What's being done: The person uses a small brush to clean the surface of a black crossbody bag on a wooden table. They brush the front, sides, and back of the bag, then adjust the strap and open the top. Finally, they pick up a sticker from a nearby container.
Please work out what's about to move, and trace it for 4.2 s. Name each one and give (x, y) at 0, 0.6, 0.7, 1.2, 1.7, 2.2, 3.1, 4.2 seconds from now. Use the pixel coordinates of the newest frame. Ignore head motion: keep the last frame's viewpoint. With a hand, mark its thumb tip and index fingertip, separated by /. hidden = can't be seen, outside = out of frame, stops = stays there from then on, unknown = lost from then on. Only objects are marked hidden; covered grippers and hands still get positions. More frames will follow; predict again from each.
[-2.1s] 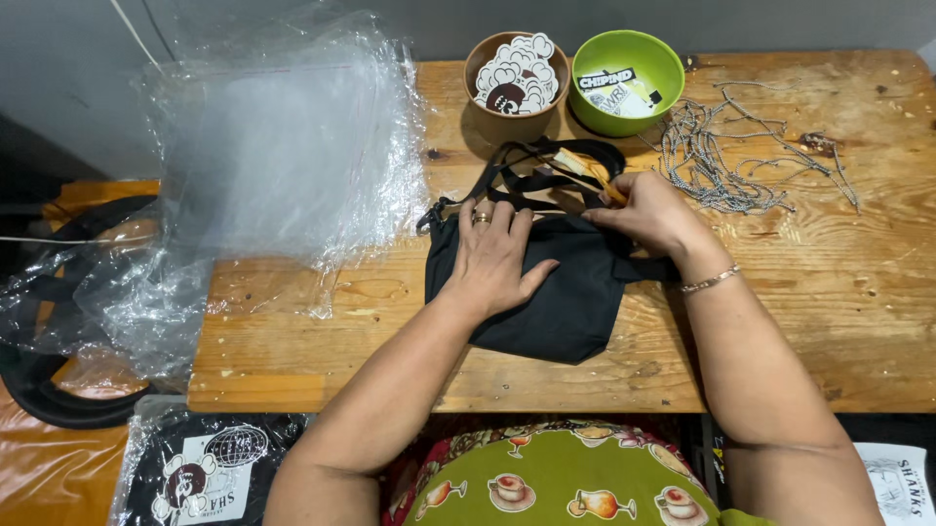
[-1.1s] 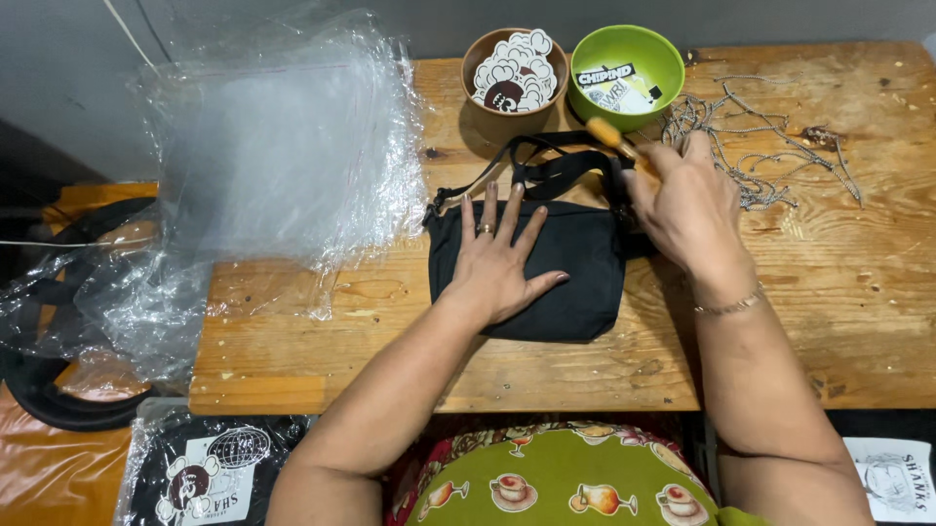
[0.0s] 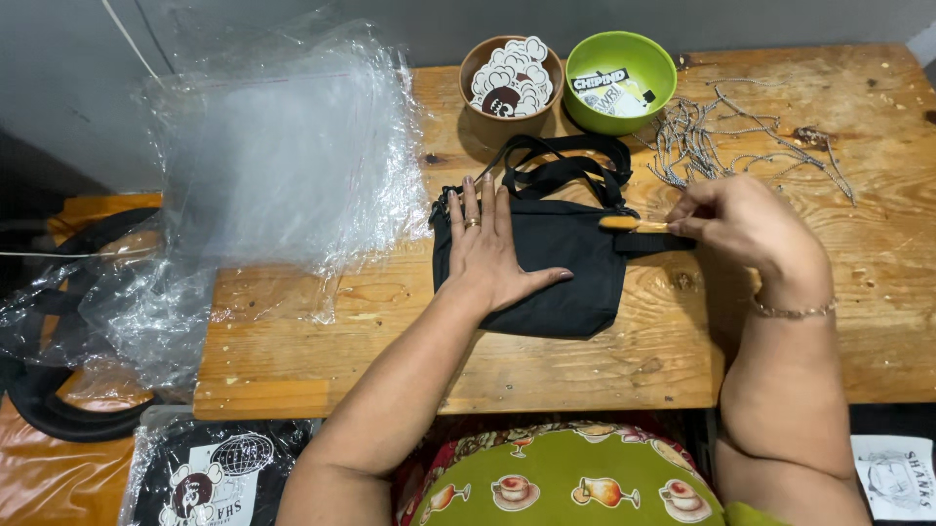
small orange-handled brush: (649, 226) (640, 224) (643, 223) (623, 214) (550, 202) (640, 214) (652, 197) (585, 214)
left hand: (570, 278)/(505, 187) (572, 269)/(501, 186) (573, 268)/(500, 185) (570, 265)/(489, 183) (469, 188)/(475, 174) (507, 202)/(478, 163) (522, 224)/(500, 178) (504, 196)/(490, 180)
right hand: (675, 231)/(670, 228) (664, 232)/(669, 235) (667, 230)/(672, 228) (649, 221)/(652, 221) (579, 227)/(566, 208) (687, 226)/(668, 213) (697, 212)/(675, 197) (613, 234)/(599, 216)

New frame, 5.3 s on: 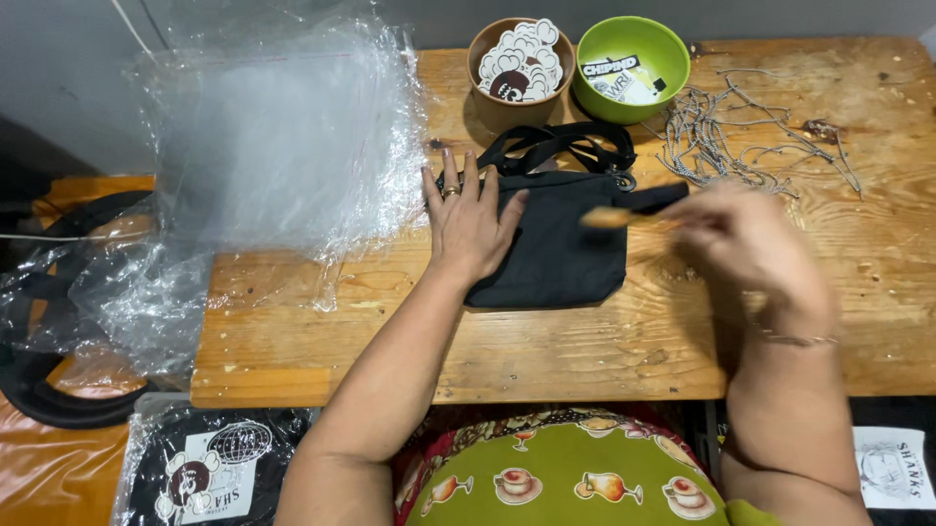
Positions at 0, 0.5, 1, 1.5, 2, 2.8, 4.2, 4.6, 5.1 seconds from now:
black crossbody bag with strap: (538, 241) (536, 244) (538, 243) (552, 250) (594, 236) (594, 246) (548, 254) stops
small orange-handled brush: (635, 219) (602, 255) (655, 180) (612, 217) (519, 265) (682, 199) (576, 274) (678, 125) (587, 213)
left hand: (524, 193)/(493, 167) (520, 204)/(495, 172) (505, 198)/(495, 165) (489, 206)/(428, 177) (488, 181)/(525, 181) (497, 193)/(462, 154) (518, 270)/(514, 178) (514, 270)/(517, 193) (549, 232)/(523, 180)
right hand: (676, 237)/(663, 218) (645, 257)/(627, 244) (685, 196)/(684, 189) (609, 236)/(646, 212) (521, 298)/(543, 245) (688, 232)/(685, 238) (637, 273)/(605, 264) (718, 150)/(711, 132) (629, 221)/(616, 222)

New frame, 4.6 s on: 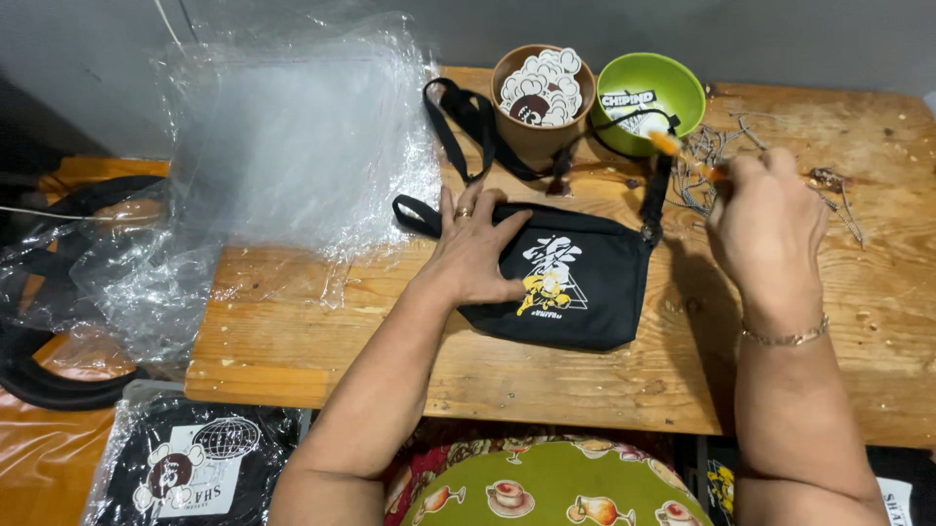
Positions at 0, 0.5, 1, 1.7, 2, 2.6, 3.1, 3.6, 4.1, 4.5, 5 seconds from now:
small orange-handled brush: (692, 162) (608, 240) (586, 245) (582, 320) (681, 270) (590, 286) (563, 243) (586, 241) (636, 230) (717, 226) (691, 234)
left hand: (519, 289)/(529, 214) (559, 255)/(536, 201) (562, 252)/(525, 197) (548, 240)/(528, 200) (553, 243)/(528, 198) (546, 227)/(522, 188) (542, 225)/(506, 177) (555, 237)/(517, 185) (553, 247)/(524, 196) stops
right hand: (730, 190)/(723, 172) (637, 251)/(623, 251) (592, 254)/(580, 249) (597, 309)/(592, 314) (718, 281)/(705, 268) (605, 294)/(599, 284) (575, 252)/(575, 247) (592, 245)/(586, 238) (646, 247)/(637, 243) (710, 228)/(707, 243) (699, 248)/(689, 243)

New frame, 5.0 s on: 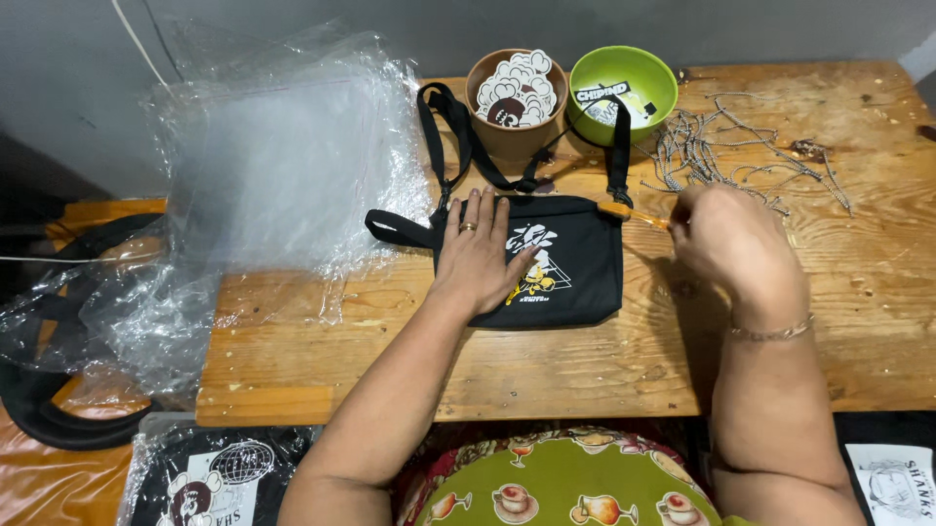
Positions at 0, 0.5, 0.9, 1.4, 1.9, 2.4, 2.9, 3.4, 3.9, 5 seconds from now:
black crossbody bag with strap: (532, 262) (534, 255) (533, 253) (535, 256) (533, 255) (521, 273) (525, 280) (532, 284) (545, 299) (545, 292)
small orange-handled brush: (645, 218) (555, 217) (542, 243) (559, 232) (667, 221) (623, 210) (579, 198) stops
left hand: (540, 247)/(504, 202) (525, 221)/(488, 182) (534, 227)/(492, 191) (537, 229)/(495, 188) (532, 233)/(495, 190) (511, 242)/(490, 221) (517, 249)/(494, 228) (528, 253)/(512, 211) (535, 253)/(531, 226) (525, 237)/(524, 213)
right hand: (685, 231)/(676, 227) (584, 241)/(582, 228) (567, 260)/(565, 251) (594, 245)/(589, 236) (709, 234)/(708, 237) (649, 213)/(637, 201) (582, 182)/(586, 158) (613, 159)/(611, 138) (542, 208)/(529, 180) (649, 217)/(644, 179)

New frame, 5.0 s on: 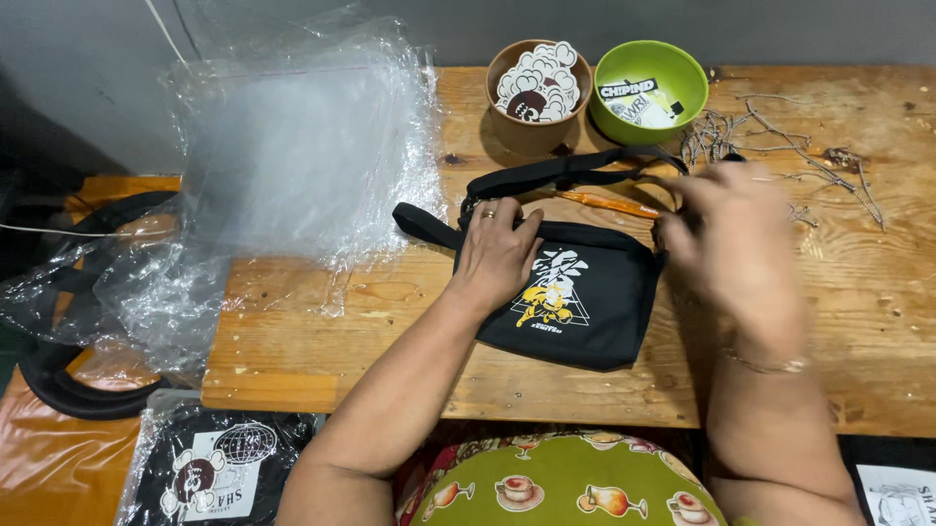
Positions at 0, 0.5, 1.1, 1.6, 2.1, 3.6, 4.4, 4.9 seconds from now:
left hand: (538, 236)/(538, 212) (531, 239)/(526, 242) (519, 243)/(515, 230) (541, 236)/(531, 215) (565, 197)/(552, 161) (562, 188)/(548, 153) (554, 185)/(534, 160) (567, 184)/(549, 183)
right hand: (668, 223)/(666, 184) (602, 195)/(595, 153) (637, 196)/(642, 181) (627, 210)/(623, 190) (633, 199)/(629, 151) (538, 240)/(537, 226) (592, 206)/(587, 187) (564, 202)/(574, 193)

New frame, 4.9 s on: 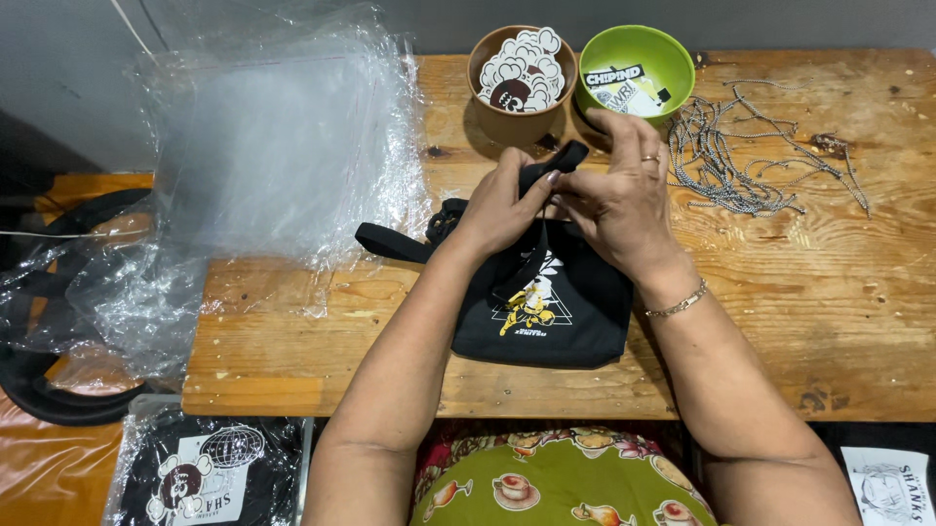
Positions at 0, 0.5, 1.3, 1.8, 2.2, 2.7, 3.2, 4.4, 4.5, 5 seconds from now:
black crossbody bag with strap: (538, 294) (538, 296) (538, 297) (536, 301) (536, 297) (538, 298) (529, 303) (512, 316) stops
left hand: (554, 177)/(535, 175) (568, 222)/(545, 168) (491, 241)/(499, 234) (470, 230)/(479, 220) (490, 230)/(491, 199) (490, 203)/(490, 157) (501, 198)/(496, 182) (579, 237)/(576, 202) (574, 234)/(571, 213) (565, 211)/(555, 212)
right hand: (551, 195)/(561, 186) (569, 208)/(574, 189) (577, 227)/(583, 218) (574, 231)/(585, 225) (579, 226)/(593, 227) (600, 208)/(597, 207) (619, 229)/(612, 231) (611, 226)/(601, 212) (615, 220)/(600, 208) (637, 248)/(629, 202)

